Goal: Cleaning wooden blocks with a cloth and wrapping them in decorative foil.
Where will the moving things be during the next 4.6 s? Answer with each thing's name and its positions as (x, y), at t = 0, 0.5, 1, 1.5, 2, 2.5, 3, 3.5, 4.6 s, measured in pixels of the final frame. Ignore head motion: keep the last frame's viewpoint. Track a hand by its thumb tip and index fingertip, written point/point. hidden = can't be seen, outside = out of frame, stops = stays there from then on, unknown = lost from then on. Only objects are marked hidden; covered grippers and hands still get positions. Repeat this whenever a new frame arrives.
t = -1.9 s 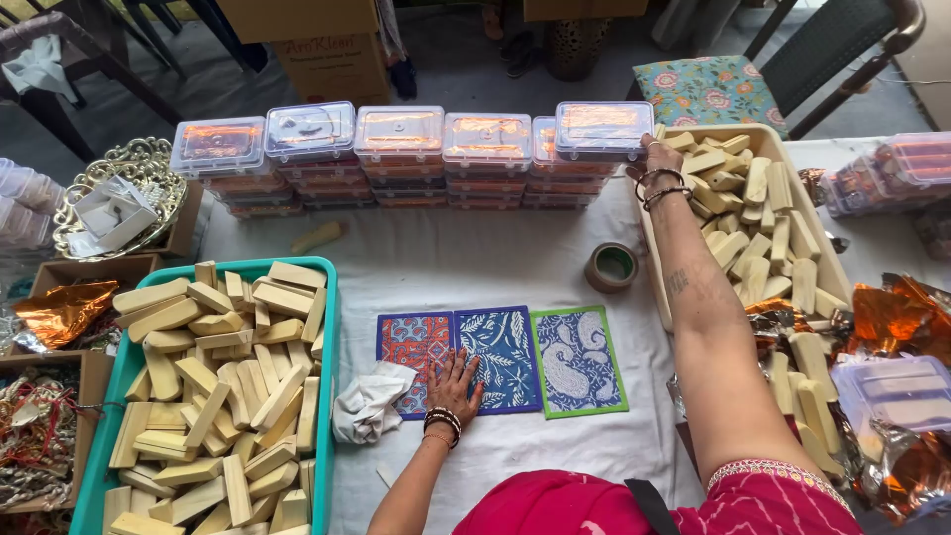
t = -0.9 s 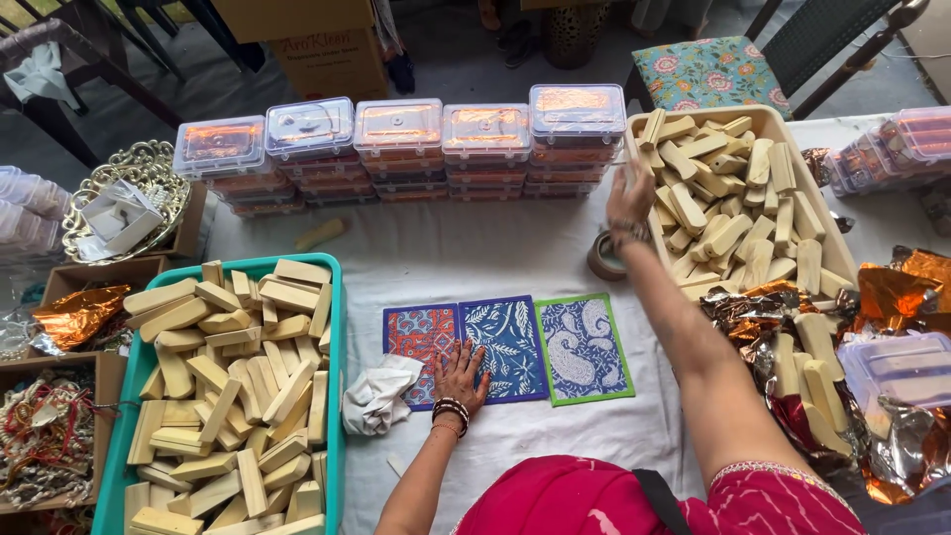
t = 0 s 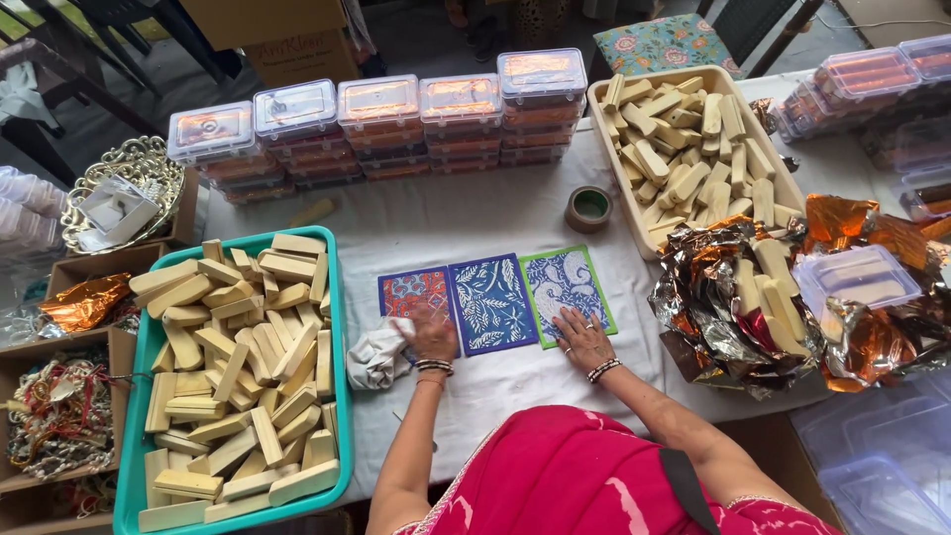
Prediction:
white cleaning cloth: (379, 354) (396, 330) (526, 330) (564, 323) (563, 323) stops
left hand: (452, 322)/(440, 308) (388, 342)/(382, 332) (532, 328)/(533, 318) (498, 347)/(488, 318) (476, 337)/(464, 306) (307, 341)/(266, 346) (288, 341)/(262, 335) (294, 314)/(263, 281) (281, 283)/(266, 296)
right hand: (558, 340)/(554, 316) (560, 339)/(555, 314) (538, 347)/(521, 318) (555, 360)/(553, 328) stops

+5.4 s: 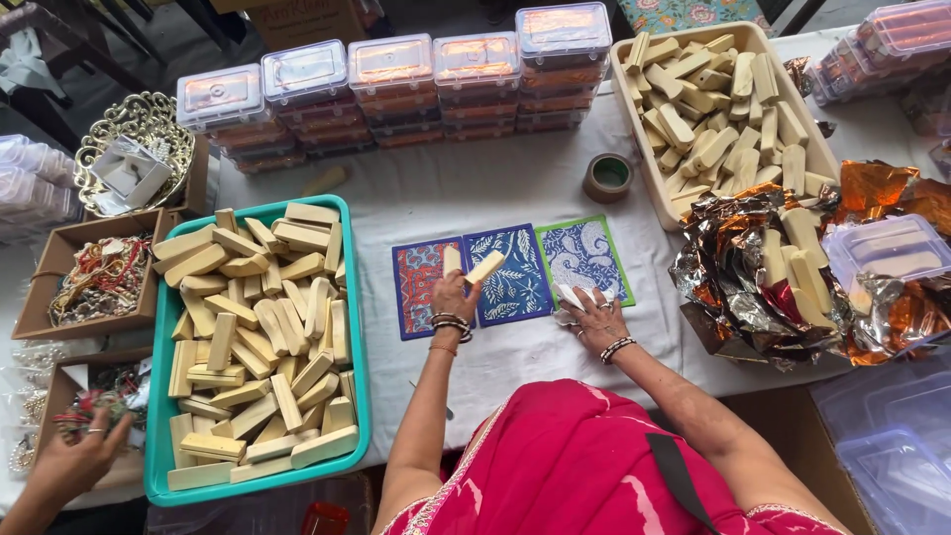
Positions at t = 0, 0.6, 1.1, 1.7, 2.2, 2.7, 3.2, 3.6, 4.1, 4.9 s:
white cleaning cloth: (571, 300) (561, 270) (537, 264) (527, 287) (521, 299) (562, 262) (563, 259) (521, 296) (571, 286) (574, 286)
pale wooden block: (452, 263) (473, 296) (529, 304) (524, 302) (513, 308) (534, 306) (545, 314) (528, 301) (481, 278) (465, 294)
pale wooden block: (484, 269) (516, 298) (516, 298) (516, 298) (516, 298) (516, 298) (516, 298) (516, 298) (516, 298) (503, 286)
left hand: (479, 281)/(467, 279) (478, 306)/(475, 283) (511, 274)/(535, 286) (538, 293)/(545, 287) (539, 284)/(549, 284) (526, 288)/(536, 283) (549, 296)/(555, 300) (537, 295)/(547, 283) (485, 272)/(476, 273) (512, 289)/(498, 272)
right hand: (570, 330)/(560, 301) (552, 295)/(555, 273) (538, 275)/(531, 264) (523, 294)/(524, 279) (521, 308)/(515, 293) (564, 265)/(562, 261) (561, 256)/(555, 256) (519, 311)/(516, 296) (571, 301)/(572, 283) (579, 304)/(579, 290)

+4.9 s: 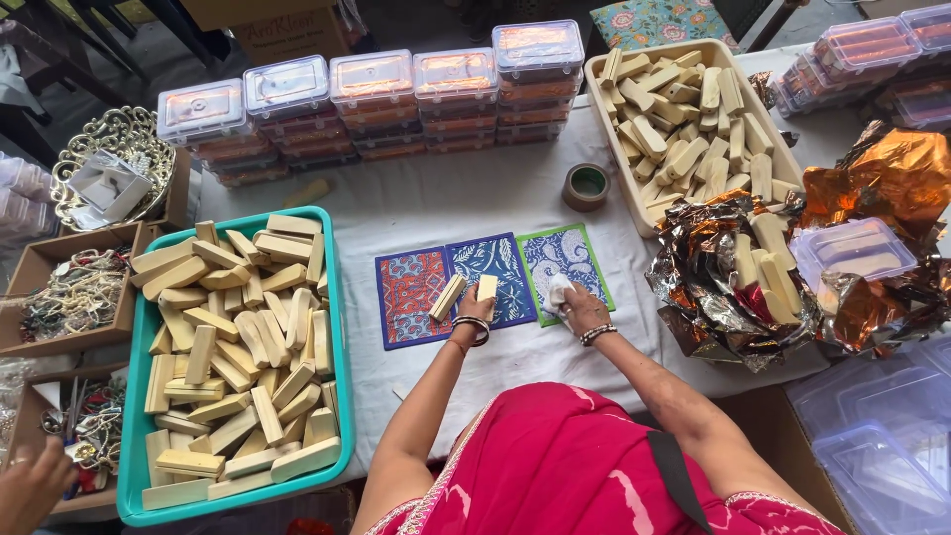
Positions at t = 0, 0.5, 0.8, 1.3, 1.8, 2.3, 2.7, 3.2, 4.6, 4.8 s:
white cleaning cloth: (556, 290) (530, 277) (554, 258) (535, 266) (515, 296) (522, 294) (548, 264) (530, 274) (539, 278) (553, 264)
pale wooden block: (486, 291) (522, 307) (516, 296) (533, 303) (513, 281) (520, 300) (526, 315) (523, 322) (535, 308) (518, 312)
left hand: (495, 294)/(481, 278) (516, 287)/(526, 313) (511, 281)/(523, 289) (537, 299)/(541, 310) (518, 287)/(530, 296) (510, 286)/(522, 291) (528, 293)/(536, 308) (513, 288)/(531, 308) (534, 309)/(538, 317) (515, 294)/(525, 298)
right hand: (561, 308)/(560, 294) (534, 284)/(532, 271) (562, 266)/(555, 260) (543, 269)/(536, 263) (516, 296)/(513, 277) (519, 301)/(525, 277) (550, 271)/(543, 267) (526, 288)/(527, 271) (543, 279)/(540, 280) (561, 273)/(550, 274)

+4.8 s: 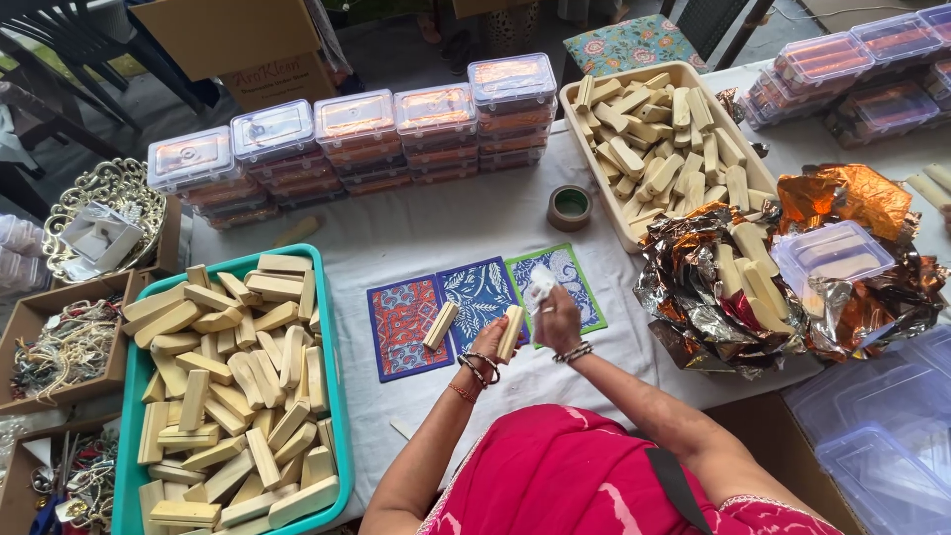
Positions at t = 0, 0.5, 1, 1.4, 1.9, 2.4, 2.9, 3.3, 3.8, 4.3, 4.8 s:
white cleaning cloth: (539, 284) (530, 297) (509, 315) (580, 159) (487, 287) (532, 280) (501, 318) (527, 306) (502, 341) (515, 325) (529, 329)
pale wooden block: (510, 333) (522, 348) (515, 349) (494, 343) (487, 333) (507, 341) (506, 347) (489, 339) (482, 318) (473, 320) (470, 325)
left hand: (506, 316)/(516, 319) (519, 328)/(529, 334) (511, 327)/(525, 336) (486, 324)/(506, 327) (485, 308)/(496, 312) (507, 319)/(519, 331) (506, 319)/(519, 330) (489, 316)/(496, 320) (468, 305)/(488, 302) (466, 297)/(472, 294) (454, 332)/(428, 310)
right hand: (547, 293)/(537, 294) (532, 312)/(532, 310) (513, 325)/(513, 314) (578, 158)/(630, 107) (489, 303)/(484, 283) (538, 278)/(531, 285) (506, 315)/(501, 309) (539, 295)/(524, 301) (490, 341)/(488, 328) (520, 341)/(519, 319) (531, 347)/(532, 324)

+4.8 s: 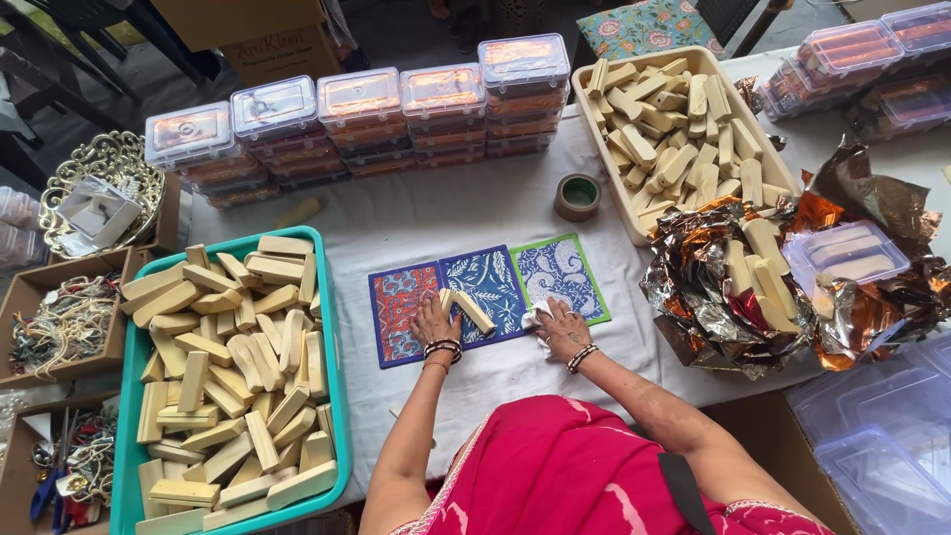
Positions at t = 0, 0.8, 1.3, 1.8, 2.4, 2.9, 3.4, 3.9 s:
white cleaning cloth: (535, 315) (507, 310) (532, 299) (515, 316) (500, 307) (552, 295) (547, 309) (558, 289)
pale wooden block: (444, 303) (496, 305) (503, 307) (504, 302) (519, 300) (477, 292) (462, 288) (458, 294)
left hand: (459, 316)/(434, 293) (484, 295)/(521, 298) (501, 298)/(510, 298) (503, 297)/(506, 297) (506, 312)/(507, 306) (471, 298)/(468, 287) (475, 324)/(488, 308) (488, 313)/(481, 309)
right hand: (537, 334)/(538, 311) (506, 316)/(504, 298) (538, 288)/(525, 295) (503, 329)/(506, 312) (497, 316)/(501, 297) (551, 301)/(557, 286) (551, 322)/(553, 294) (561, 302)/(563, 291)

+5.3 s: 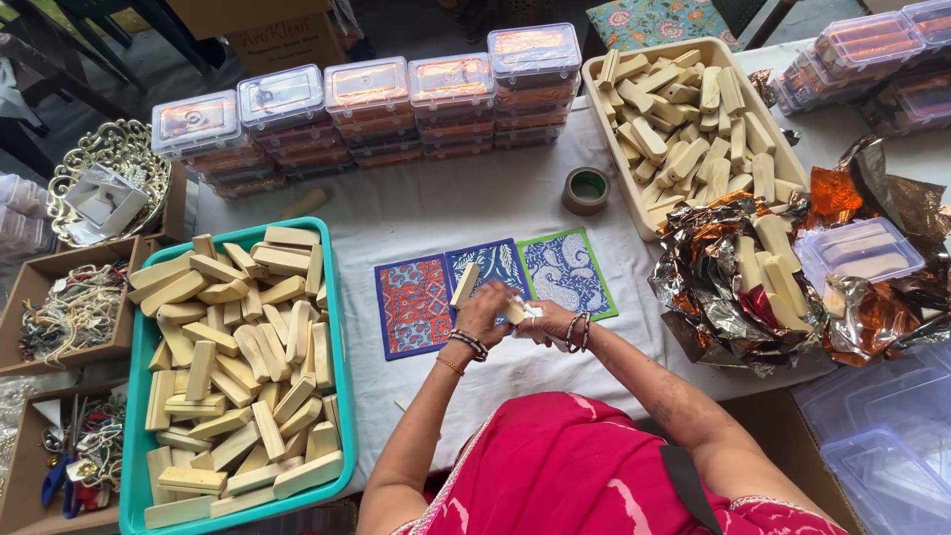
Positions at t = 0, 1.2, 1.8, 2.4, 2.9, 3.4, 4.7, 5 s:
white cleaning cloth: (530, 315) (574, 281) (652, 194) (643, 200) (638, 210) stops
pale wooden block: (465, 284) (466, 281) (470, 283) (471, 279) (471, 285) (471, 292) (527, 320) (551, 288)
pale wooden block: (513, 311) (474, 284) (482, 288) (484, 278) (482, 281) (473, 297) (553, 330) (580, 291)
left hand: (506, 314)/(510, 286) (462, 303)/(453, 291) (479, 315)/(455, 285) (479, 308)/(454, 282) (481, 311)/(455, 285) (477, 317)/(459, 293) (534, 331)/(529, 329) (502, 300)/(502, 299)
right hand: (518, 321)/(516, 316) (586, 297)/(577, 279) (631, 203)/(653, 181) (649, 198)/(659, 190) (635, 197)/(650, 198) (527, 293)/(527, 267) (542, 337)/(532, 311) (545, 312)/(549, 291)

